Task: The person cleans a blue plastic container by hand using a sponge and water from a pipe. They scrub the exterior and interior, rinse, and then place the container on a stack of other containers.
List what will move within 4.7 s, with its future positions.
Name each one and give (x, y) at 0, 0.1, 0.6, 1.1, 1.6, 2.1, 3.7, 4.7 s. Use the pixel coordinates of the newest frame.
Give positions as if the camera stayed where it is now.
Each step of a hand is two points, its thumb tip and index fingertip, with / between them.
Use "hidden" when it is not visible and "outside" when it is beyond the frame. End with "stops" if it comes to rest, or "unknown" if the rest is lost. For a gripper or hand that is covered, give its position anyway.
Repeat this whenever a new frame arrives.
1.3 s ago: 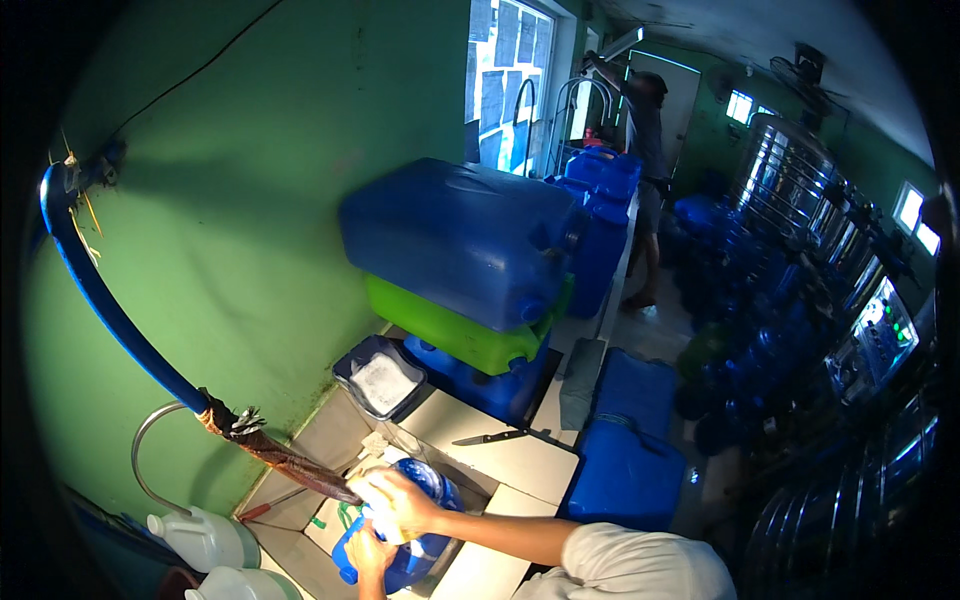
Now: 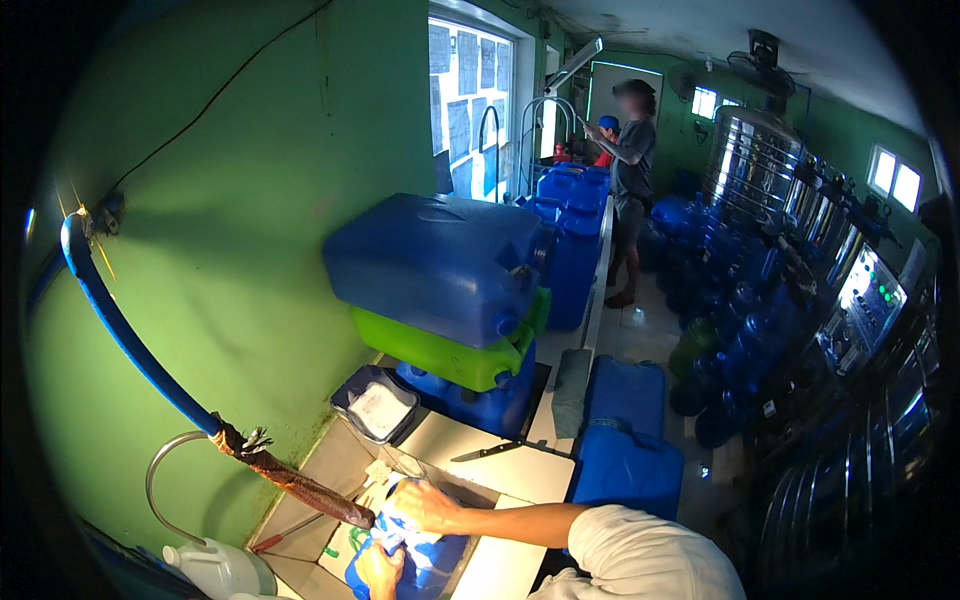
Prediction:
soapy blue plastic container: (411, 552) (412, 549) (421, 550) (411, 550) (411, 544) (411, 541) (427, 537) (421, 551)
soapy pale sponge: (399, 504) (408, 496) (400, 503) (387, 529) (386, 532) (375, 535) (345, 553) (376, 546)
left hand: (400, 552)/(380, 540) (400, 551)/(378, 540) (386, 539)/(380, 545) (447, 585)/(421, 568) (415, 555)/(395, 544) (376, 539)/(357, 532) (383, 538)/(369, 530) (381, 547)/(384, 543)
right hand: (409, 517)/(397, 507) (413, 506)/(404, 494) (403, 516)/(399, 508) (392, 540)/(391, 534) (395, 550)/(395, 543) (396, 552)/(391, 539) (404, 556)/(398, 542) (432, 553)/(429, 534)

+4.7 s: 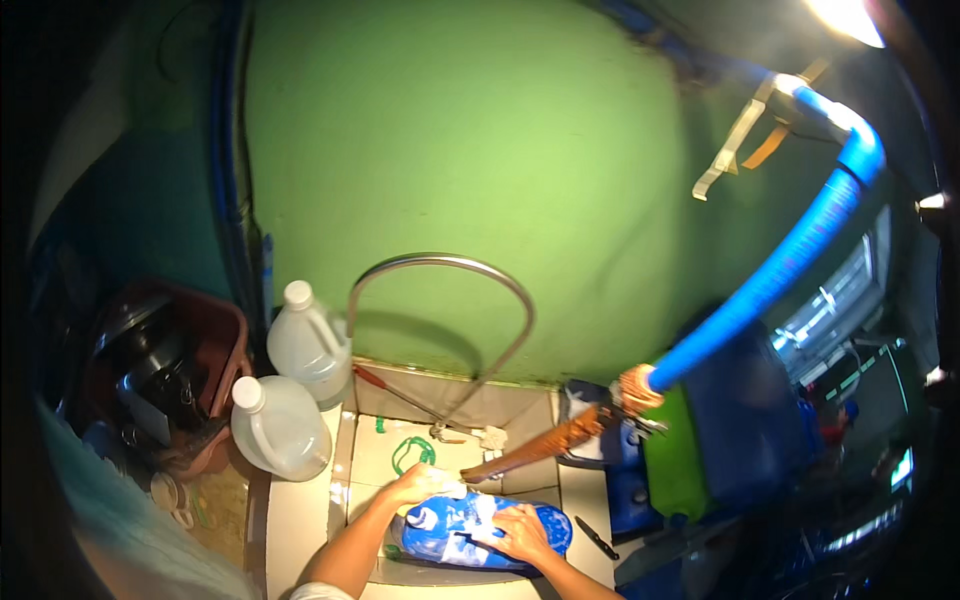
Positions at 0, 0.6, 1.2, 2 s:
soapy blue plastic container: (477, 534) (476, 504) (490, 526) (479, 522)
soapy pale sponge: (449, 487) hidden hidden (451, 573)
left hand: (443, 487)/(446, 485) (440, 443)/(438, 433) (504, 508)/(501, 491) (457, 425)/(464, 418)
right hand: (476, 541)/(490, 527) (452, 501)/(465, 492) (472, 498)/(483, 472) (476, 415)/(476, 426)

